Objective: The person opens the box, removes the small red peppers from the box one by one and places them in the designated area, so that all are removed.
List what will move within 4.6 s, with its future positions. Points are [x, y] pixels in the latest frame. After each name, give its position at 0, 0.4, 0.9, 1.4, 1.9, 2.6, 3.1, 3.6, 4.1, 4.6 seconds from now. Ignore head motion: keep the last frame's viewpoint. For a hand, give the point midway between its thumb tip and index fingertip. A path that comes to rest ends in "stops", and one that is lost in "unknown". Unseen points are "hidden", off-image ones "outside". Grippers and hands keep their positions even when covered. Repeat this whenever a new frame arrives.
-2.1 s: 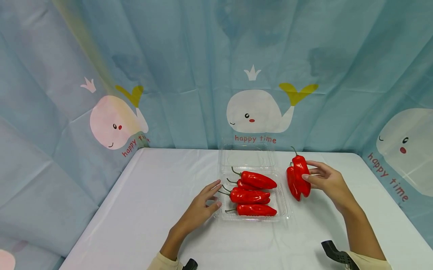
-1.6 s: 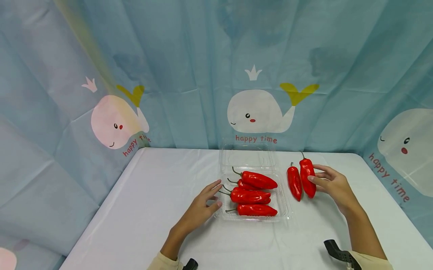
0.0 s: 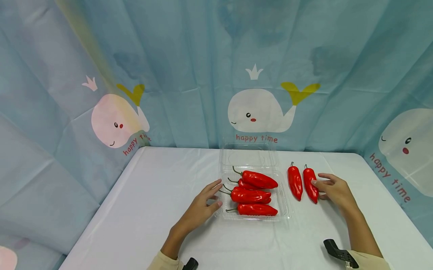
right hand: [314, 179] [315, 177] [316, 169] [304, 168] [290, 170] [269, 180] [260, 188] [254, 193] [251, 195] [250, 198]

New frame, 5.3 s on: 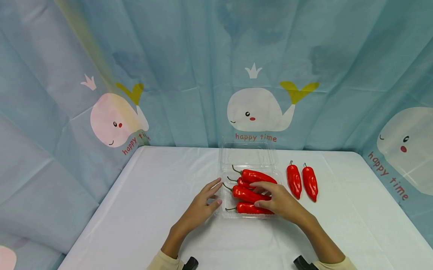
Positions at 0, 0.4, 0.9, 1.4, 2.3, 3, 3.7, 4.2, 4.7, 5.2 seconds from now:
red pepper: [251, 195] [251, 195] [252, 191] [260, 182] [288, 174] [313, 169] [323, 174] [327, 179] [328, 183] [329, 184]
right hand: [249, 198] [250, 197] [252, 194] [261, 186] [288, 171] [315, 165] [324, 170] [329, 175] [331, 180] [333, 180]

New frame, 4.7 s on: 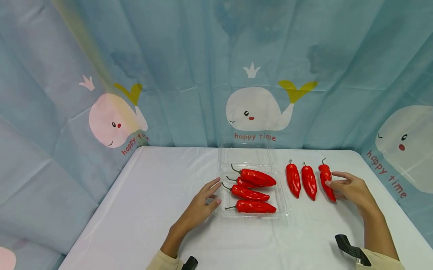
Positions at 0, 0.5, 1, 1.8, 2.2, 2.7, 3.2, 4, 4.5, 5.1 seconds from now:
right hand: [330, 178] [331, 179] [332, 179] [330, 179] [331, 178] [328, 170] [315, 165] [286, 170] [272, 179] [258, 190]

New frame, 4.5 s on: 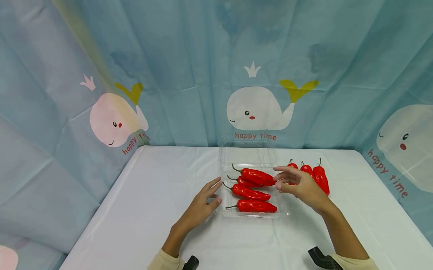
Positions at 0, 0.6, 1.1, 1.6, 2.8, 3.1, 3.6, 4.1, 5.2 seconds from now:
red pepper: [256, 206] [256, 206] [256, 206] [256, 206] [257, 205] [256, 205] [256, 205] [256, 206] [263, 191]
right hand: [272, 179] [259, 190] [255, 195] [251, 198] [250, 203] [250, 204] [250, 204] [251, 203] [263, 186]

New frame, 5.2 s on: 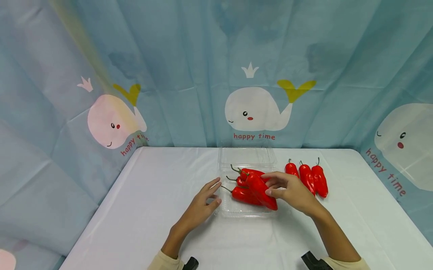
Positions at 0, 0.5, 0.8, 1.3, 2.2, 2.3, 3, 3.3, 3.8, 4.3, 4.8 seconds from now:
red pepper: [262, 191] [280, 180] [293, 175] [309, 174] [327, 172] [329, 173] [334, 179] [335, 180] [334, 184] stops
right hand: [261, 186] [281, 173] [295, 167] [311, 165] [330, 164] [333, 165] [342, 173] [343, 176] [342, 179] [344, 179] [344, 172]

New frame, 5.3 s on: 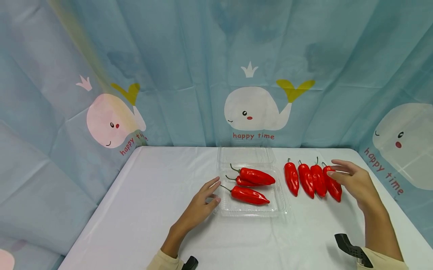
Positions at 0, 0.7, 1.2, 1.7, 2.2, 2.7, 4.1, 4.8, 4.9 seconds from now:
right hand: [331, 166] [311, 164] [298, 165] [283, 168] [270, 169] [259, 174] [250, 180] stops

